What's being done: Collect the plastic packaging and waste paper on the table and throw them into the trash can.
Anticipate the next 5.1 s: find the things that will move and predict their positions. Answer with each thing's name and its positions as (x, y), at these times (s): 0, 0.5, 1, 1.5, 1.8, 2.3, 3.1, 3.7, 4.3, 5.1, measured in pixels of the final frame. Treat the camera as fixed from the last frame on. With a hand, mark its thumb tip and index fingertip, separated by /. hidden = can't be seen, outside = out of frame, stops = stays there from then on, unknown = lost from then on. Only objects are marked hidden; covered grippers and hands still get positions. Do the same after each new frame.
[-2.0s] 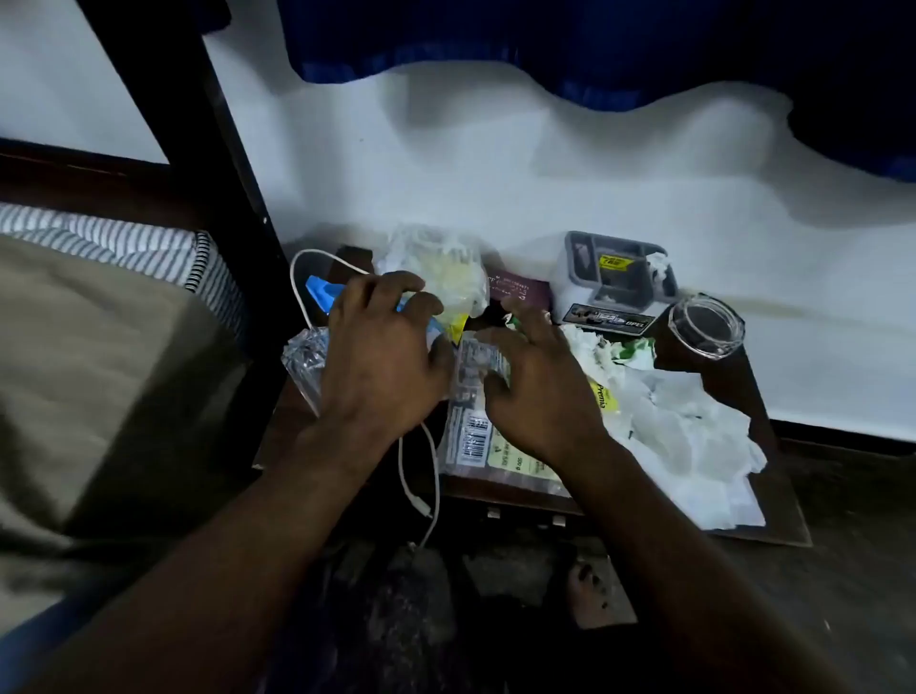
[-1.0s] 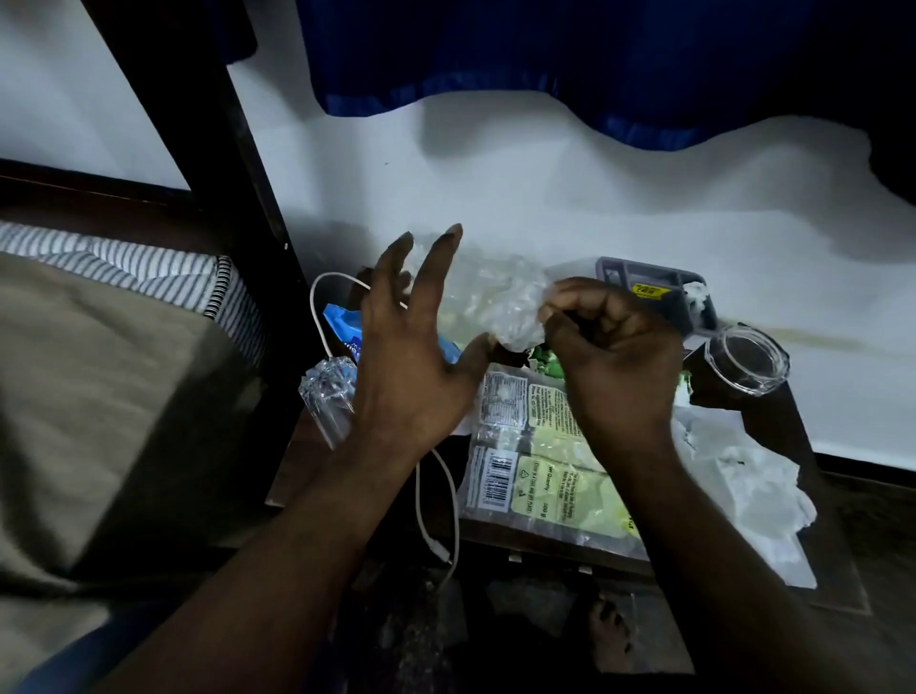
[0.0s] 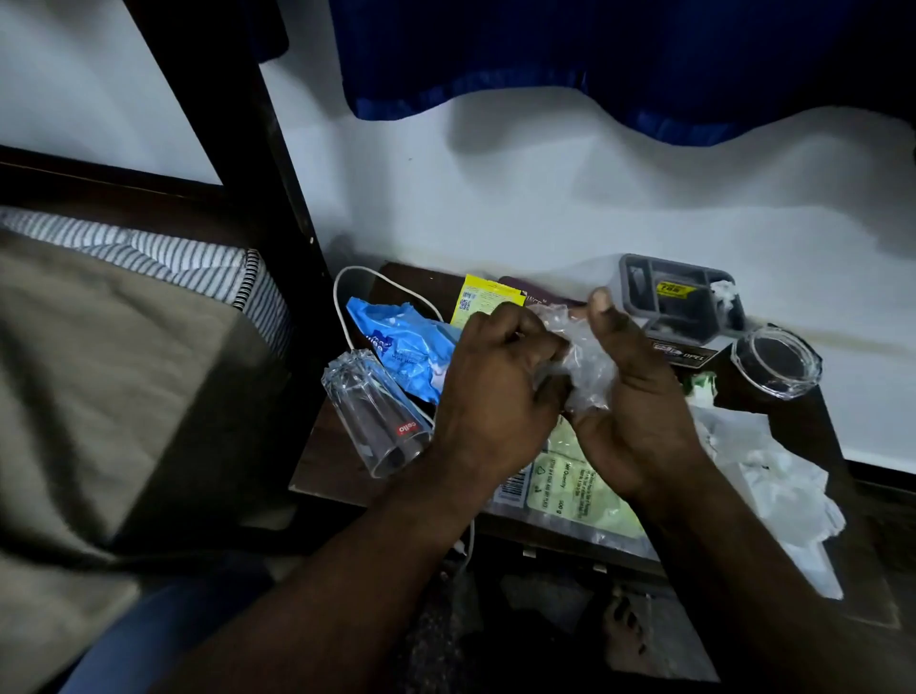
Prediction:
clear crumpled plastic bag: (580, 358) (597, 366) (553, 372) (544, 373) (547, 371) (553, 371) (535, 380) (543, 373) (580, 366) (554, 389)
blue and white wrapper: (405, 343) (405, 343) (459, 366) (461, 361) (472, 340) (474, 341) (472, 305) (515, 311) (466, 336) (526, 354)
left hand: (558, 380)/(560, 354) (490, 376)/(451, 317) (443, 382)/(450, 319) (430, 365)/(456, 307) (424, 357)/(457, 311) (454, 328)/(429, 275) (454, 321)/(421, 244) (543, 300)/(515, 329) (430, 268)/(428, 253) (558, 320)/(572, 331)
right hand: (591, 300)/(550, 312) (579, 351)/(597, 327) (540, 366)/(544, 334) (529, 372)/(530, 336) (531, 382)/(518, 339) (530, 374)/(537, 323) (513, 393)/(514, 322) (526, 375)/(529, 300) (566, 371)/(567, 335) (554, 380)/(541, 348)

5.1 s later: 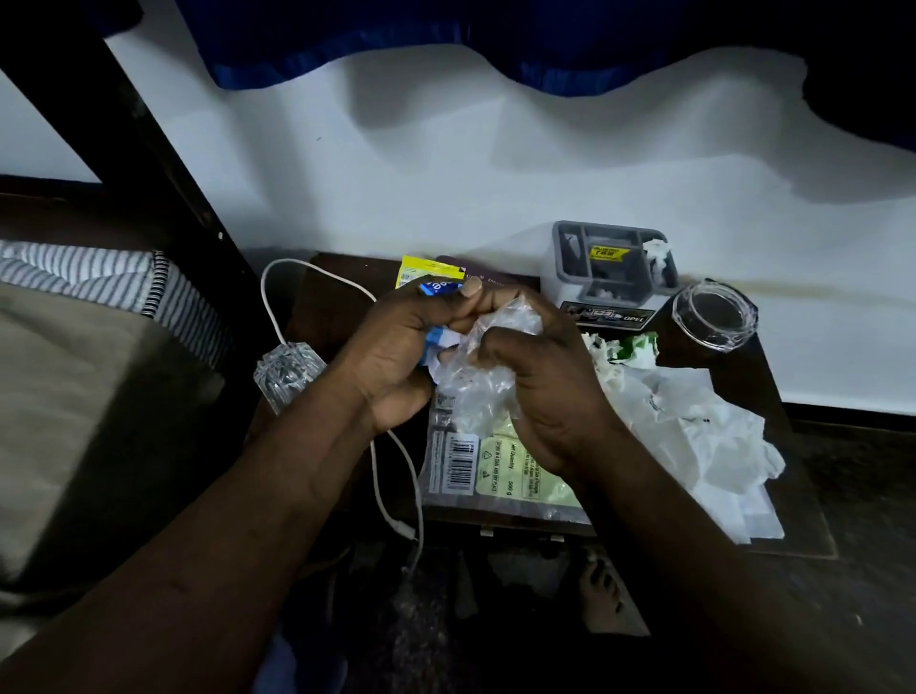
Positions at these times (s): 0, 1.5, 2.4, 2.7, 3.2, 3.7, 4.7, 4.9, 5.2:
clear crumpled plastic bag: (484, 365) (556, 339) (636, 447) (655, 454) (672, 432) (542, 416) (593, 381) stops
blue and white wrapper: (441, 332) (447, 354) (430, 425) (442, 400) (408, 346) (459, 303) hidden hidden hidden
clear packet with pale green label: (504, 461) (504, 461) (547, 449) (552, 431) (536, 368) (509, 345) (586, 315) stops
left hand: (478, 294)/(500, 304) (452, 382)/(443, 337) (499, 396)/(472, 401) (491, 370)/(490, 376) (413, 300)/(408, 313) (496, 321)/(504, 306) (479, 353)/(453, 347) (486, 357)/(465, 345) (495, 348)/(471, 335)
right hand: (477, 355)/(463, 324) (540, 325)/(544, 293) (577, 419)/(586, 401) (580, 410)/(597, 399) (604, 341)/(592, 349) (493, 316)/(492, 290) (564, 280)/(575, 292) stops

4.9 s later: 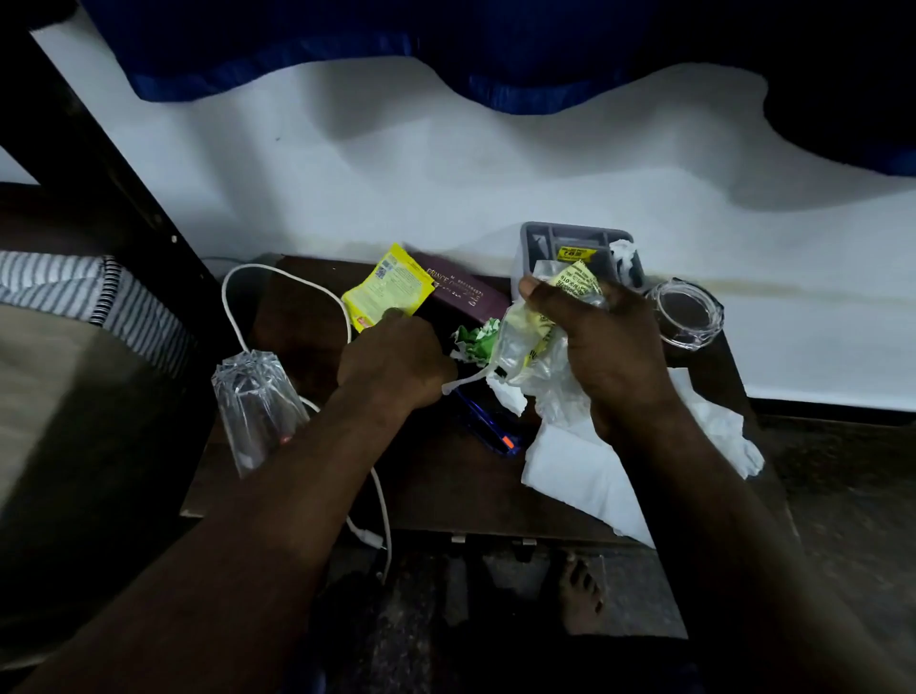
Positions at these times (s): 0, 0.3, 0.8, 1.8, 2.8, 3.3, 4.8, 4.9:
clear crumpled plastic bag: (555, 384) (553, 383) (549, 381) (560, 415) outside outside outside outside
blue and white wrapper: hidden hidden hidden (504, 300) outside outside hidden hidden
clear packet with pale green label: (544, 315) (540, 313) (536, 315) (614, 357) outside outside outside outside
yellow sachet: (388, 288) (384, 286) (401, 260) (596, 387) hidden outside outside outside
left hand: (452, 361)/(433, 349) (462, 352)/(438, 338) (435, 308)/(394, 306) (556, 329)/(554, 300) outside outside outside outside
right hand: (525, 280)/(536, 293) (521, 278)/(533, 295) (520, 284)/(532, 294) (624, 294)/(596, 291) outside outside outside outside

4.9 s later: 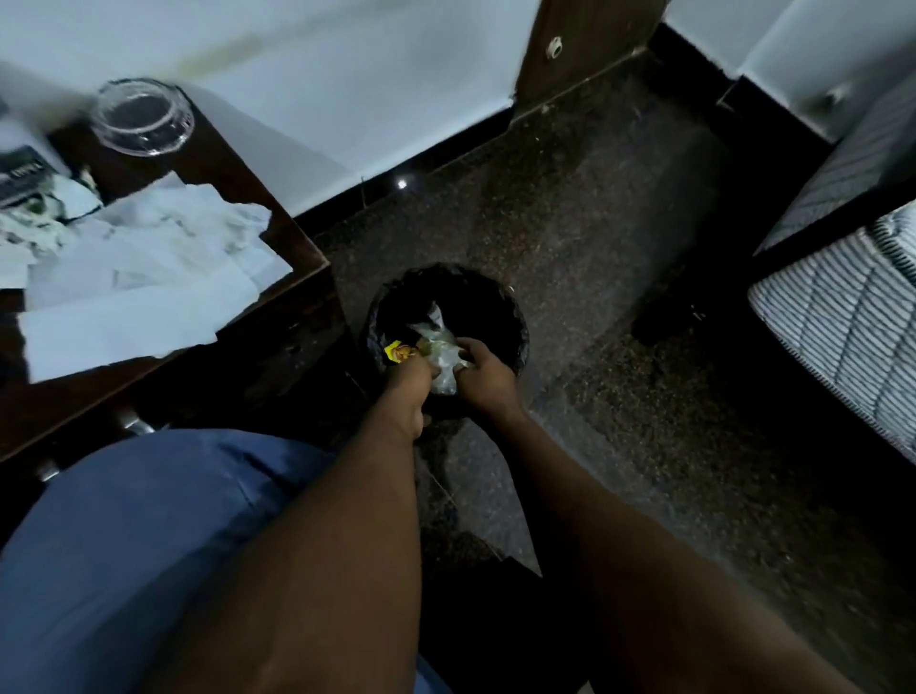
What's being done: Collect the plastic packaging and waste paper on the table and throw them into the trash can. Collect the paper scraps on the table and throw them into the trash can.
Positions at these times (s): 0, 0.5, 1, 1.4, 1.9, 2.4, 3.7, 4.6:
left hand: (433, 372)/(442, 374) (437, 322)/(441, 337) (75, 302)/(76, 289) outside outside outside outside outside
right hand: (460, 371)/(459, 343) (436, 342)/(436, 319) (120, 299)/(91, 280) outside outside outside outside outside

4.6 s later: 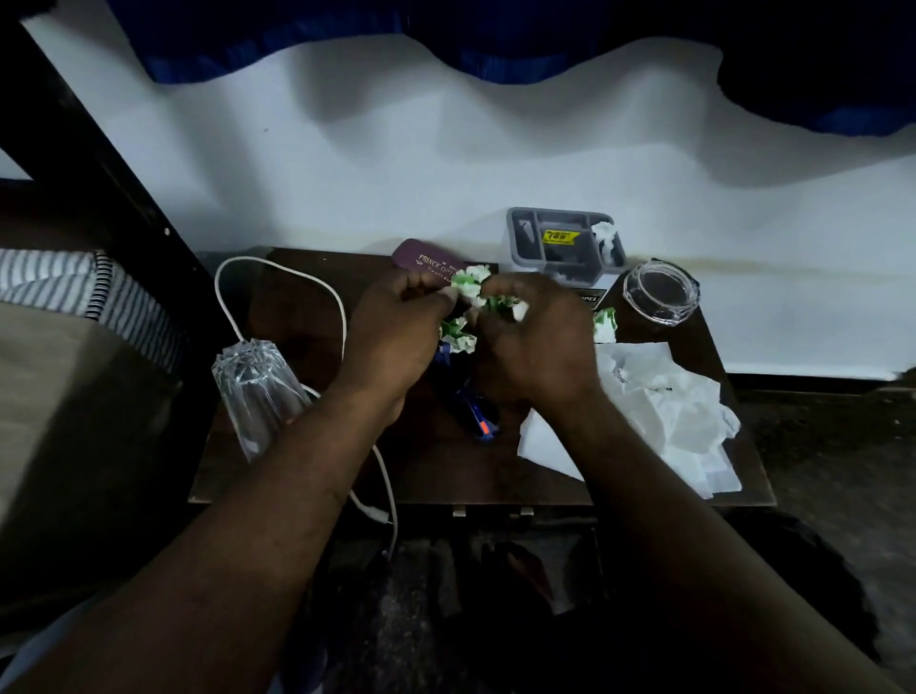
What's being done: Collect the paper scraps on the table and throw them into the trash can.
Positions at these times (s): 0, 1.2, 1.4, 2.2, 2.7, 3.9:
crumpled green and white paper: (458, 332) (458, 329) (464, 307) (456, 299) (523, 343) (493, 330)
green and white paper scraps: (604, 325) (572, 309) (596, 305) (584, 319) (580, 317) (559, 321)
left hand: (451, 292)/(456, 289) (517, 376)/(474, 347) (510, 371)/(476, 333) (493, 293)/(480, 299) (503, 345)/(538, 330) (514, 340)/(521, 346)
right hand: (479, 311)/(481, 290) (582, 305)/(564, 287) (577, 306)/(566, 304) (582, 338)/(580, 301) (585, 371)/(587, 369) (573, 355)/(563, 309)

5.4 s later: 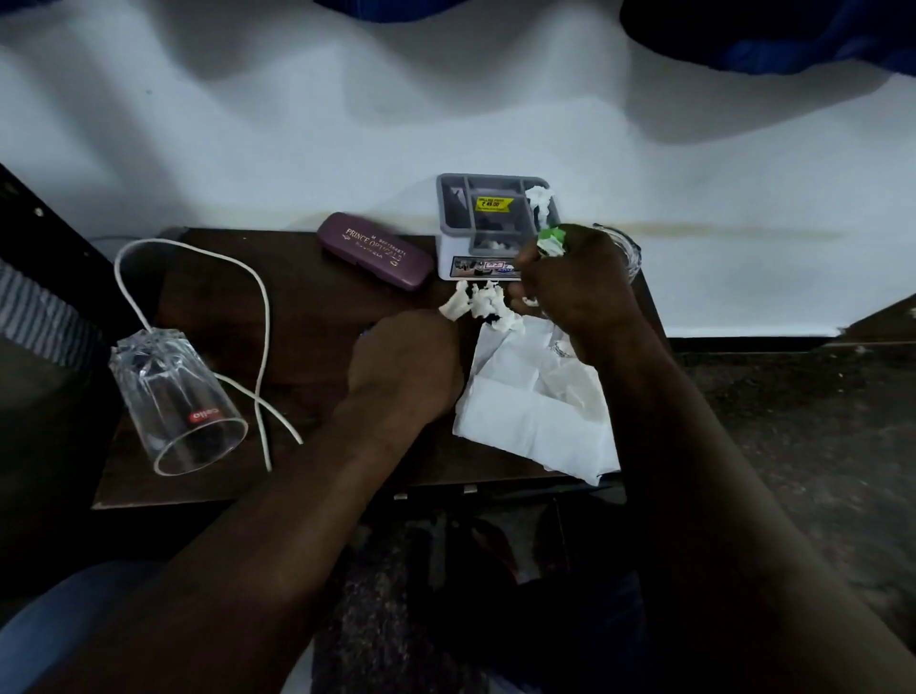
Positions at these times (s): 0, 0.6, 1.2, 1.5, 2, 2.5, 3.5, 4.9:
crumpled green and white paper: hidden (397, 283) (379, 275) (396, 282) (424, 301) (419, 299) (420, 293) hidden
green and white paper scraps: (551, 242) (507, 304) (548, 227) (563, 227) (534, 245) (504, 272) (544, 237) (548, 273)
torn white paper scrap: (478, 301) (484, 302) (486, 279) (497, 277) (498, 298) (482, 288) hidden hidden
grey compartment organizer box: (497, 226) (497, 226) (497, 226) (497, 226) (497, 226) (497, 226) (497, 226) (496, 250)
left hand: (448, 339)/(442, 331) (415, 288)/(414, 275) (393, 297)/(419, 276) (417, 289)/(435, 287) (449, 304)/(462, 294) (444, 303)/(459, 302) (452, 293)/(464, 296) (455, 310)/(456, 261)
right hand: (528, 270)/(518, 263) (514, 337)/(502, 333) (494, 243)/(516, 246) (528, 271)/(521, 260) (481, 277)/(497, 271) (474, 295)/(488, 287) (528, 259)/(529, 216) (531, 291)/(533, 272)

